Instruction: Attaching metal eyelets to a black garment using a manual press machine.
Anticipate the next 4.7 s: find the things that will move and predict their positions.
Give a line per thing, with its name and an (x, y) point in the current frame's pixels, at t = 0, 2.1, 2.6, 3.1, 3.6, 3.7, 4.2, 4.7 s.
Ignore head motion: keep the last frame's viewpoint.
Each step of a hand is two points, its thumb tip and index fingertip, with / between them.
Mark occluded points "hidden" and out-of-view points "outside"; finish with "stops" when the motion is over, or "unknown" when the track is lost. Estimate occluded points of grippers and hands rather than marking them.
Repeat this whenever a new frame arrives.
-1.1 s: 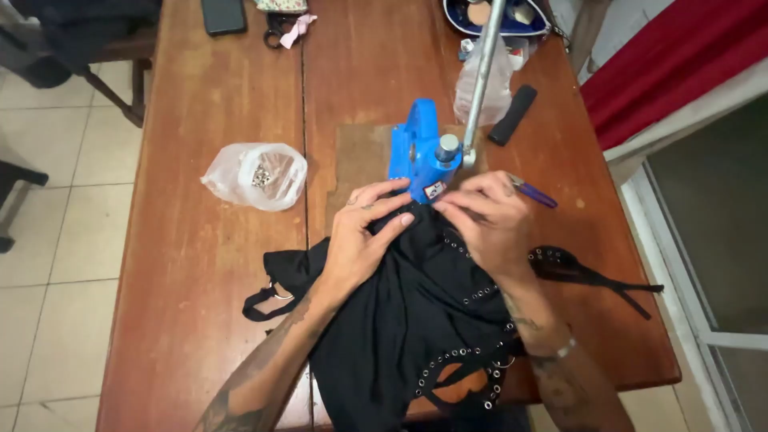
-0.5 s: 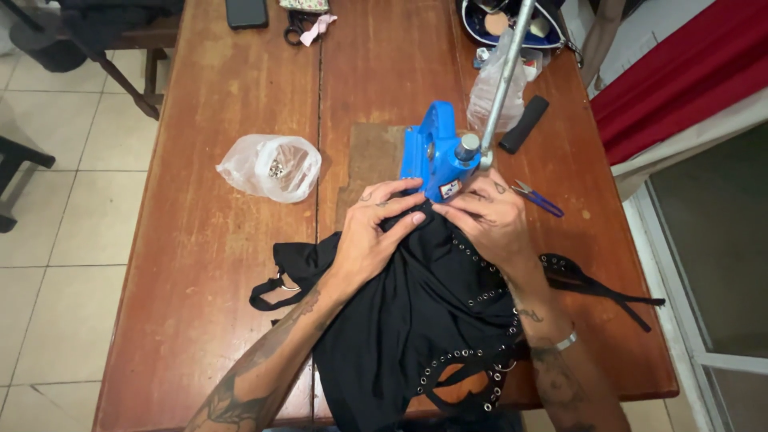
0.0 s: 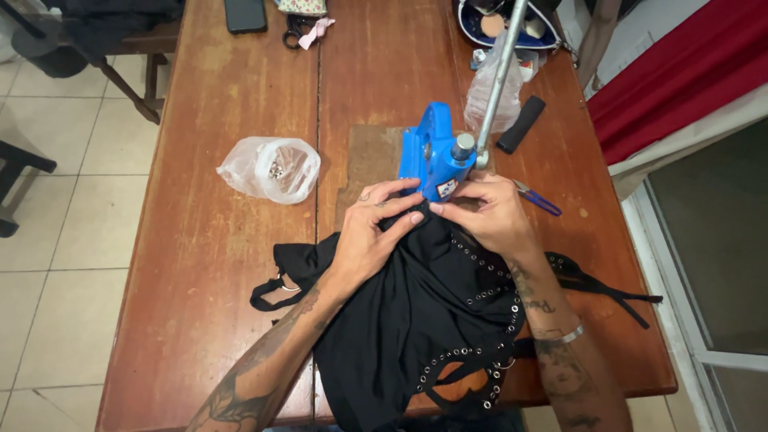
black garment with eyelets: (408, 312) (403, 288) (415, 358) (402, 298) (408, 301) (408, 298) stops
metal lever of blue press: (502, 72) (458, 245) (531, 277) (508, 48) (503, 63) stops
left hand: (422, 216)/(426, 194) outside/(459, 425) (656, 366)/(600, 316) outside (406, 202)/(401, 203) (411, 199)/(406, 200) stops
right hand: (429, 205)/(442, 201) (436, 201)/(440, 183) (446, 194)/(440, 182) (431, 201)/(434, 177) (430, 204)/(437, 181) (429, 203)/(433, 175) (419, 195)/(422, 167) (429, 192)/(439, 162)

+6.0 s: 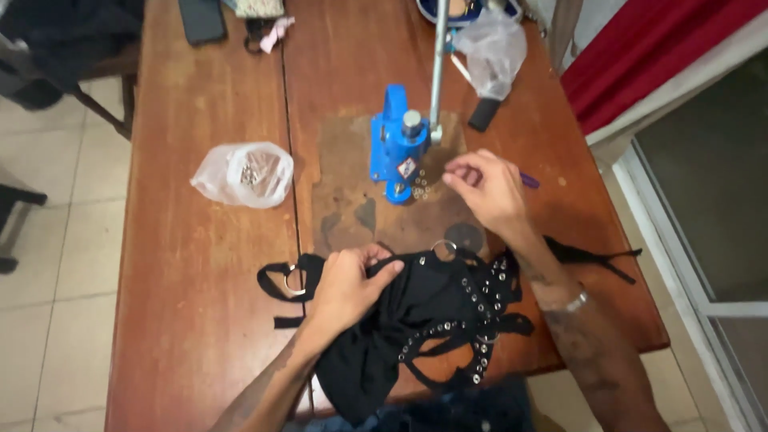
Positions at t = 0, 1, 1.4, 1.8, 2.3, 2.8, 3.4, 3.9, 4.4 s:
black garment with eyelets: (402, 314) (391, 332) (390, 335) (393, 329) (399, 322) (392, 316) (401, 303) (403, 291) (402, 286)
small metal eyelet: hidden hidden hidden (350, 221) (409, 189) (401, 186) (401, 186) hidden hidden
left hand: (400, 270)/(391, 266) (400, 272)/(378, 283) (398, 274)/(379, 284) (400, 271)/(386, 275) (405, 271)/(399, 269) (403, 263)/(404, 253) (393, 219)/(395, 224) (394, 192)/(395, 192) (395, 182)/(393, 188)
right hand: (444, 188)/(446, 180) (253, 178)/(251, 183) (271, 181)/(259, 175) (353, 227)/(346, 213) (413, 184)/(430, 165) (423, 197)/(431, 177) (424, 216)/(419, 218) (412, 183)/(412, 176) (408, 180)/(416, 166)

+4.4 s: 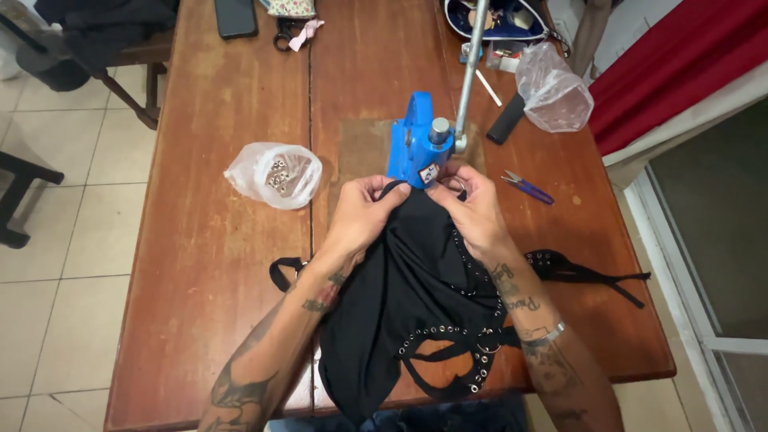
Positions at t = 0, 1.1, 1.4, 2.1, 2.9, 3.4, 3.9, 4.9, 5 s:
metal lever of blue press: (472, 60) (472, 60) (472, 60) (472, 60) (472, 60) (472, 60) (472, 60) (597, 77) (625, 80)
left hand: (408, 186)/(405, 192) (406, 205)/(410, 186) stops
right hand: (422, 185)/(430, 171) (474, 178)/(480, 167) (438, 181)/(454, 168) (481, 186)/(489, 177) (480, 174)/(479, 169) (419, 188)/(426, 190) (416, 194)/(428, 187) (417, 191)/(425, 188) (415, 190)/(430, 193)

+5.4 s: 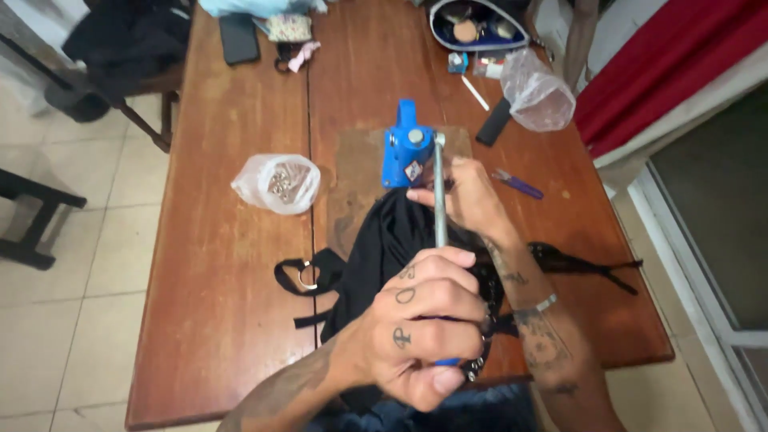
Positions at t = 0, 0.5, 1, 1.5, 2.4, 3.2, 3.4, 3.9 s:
black garment with eyelets: (378, 258) (387, 259) (399, 286) (402, 286) (444, 331) (394, 333) stops
metal lever of blue press: (440, 216) (436, 216) (443, 50) (441, 58) stops
plastic bag of eyelets: (278, 182) (278, 182) (278, 182) (278, 182) (278, 182) (262, 179) (268, 179) (272, 172)
left hand: (453, 374)/(478, 353) (445, 382)/(462, 354) outside (376, 199)/(375, 195) (420, 294)/(397, 299) (390, 252)/(375, 253) (389, 255)/(371, 256) (383, 255)/(370, 256)
right hand: (411, 193)/(423, 184) (410, 187)/(418, 175) (412, 192)/(415, 164) (407, 185)/(409, 172) (517, 277)/(513, 259) (272, 205)/(266, 181) (277, 188)/(277, 189) (280, 182)/(280, 181)

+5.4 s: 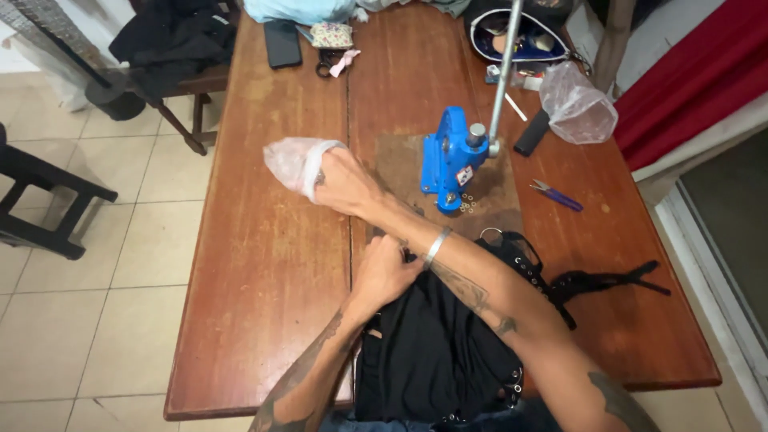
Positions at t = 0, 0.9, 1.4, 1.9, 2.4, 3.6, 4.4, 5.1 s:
black garment with eyelets: (430, 336) (430, 338) (431, 336) (429, 338) (437, 331) (454, 324) (447, 321) (444, 318)
plastic bag of eyelets: (302, 167) (309, 186) (312, 187) (310, 180) (322, 185) stops
small metal eyelet: hidden hidden hidden hidden (420, 231) (452, 197) stops
left hand: (425, 249)/(412, 250) (424, 248)/(414, 242) (422, 247)/(414, 244) (424, 253)/(414, 248) (429, 251)/(421, 253) (436, 250)/(429, 252) (437, 250)/(430, 250) (431, 230)/(430, 231)
right hand: (305, 182)/(313, 175) (323, 195)/(328, 197) (327, 198)/(324, 197) (320, 182)/(307, 175) (419, 235)/(413, 222) (509, 210)/(508, 206) (457, 185)/(466, 196) (472, 250)/(474, 243)

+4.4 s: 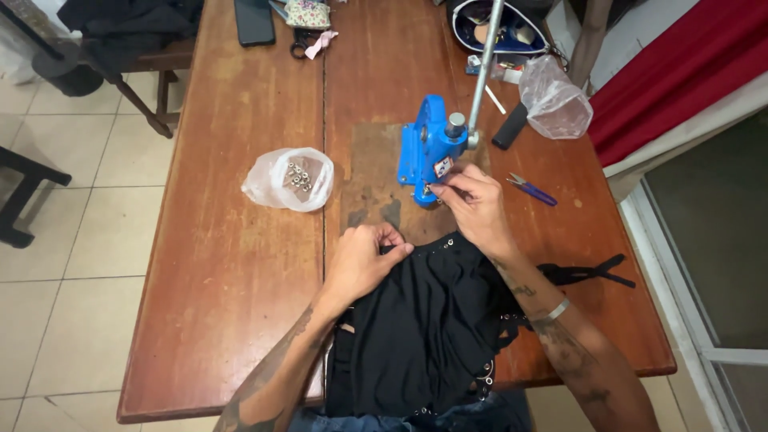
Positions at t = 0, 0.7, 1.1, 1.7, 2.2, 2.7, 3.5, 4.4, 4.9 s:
black garment with eyelets: (418, 322) (415, 319) (414, 312) (411, 299) (408, 295) (409, 296) (415, 297) (416, 294) (409, 297)
left hand: (409, 250)/(402, 250) (404, 229)/(402, 230) (419, 226)/(417, 228) (416, 191)/(415, 196) (415, 188)/(413, 196) (413, 196)/(404, 202) (431, 196)/(422, 186) stops
right hand: (431, 183)/(440, 195) (444, 250)/(446, 242) (447, 230)/(442, 223) (427, 187)/(423, 182) (421, 187)/(419, 177) (427, 192)/(433, 181) (463, 179)/(470, 165) (491, 190)/(493, 190) (443, 179)/(446, 180)

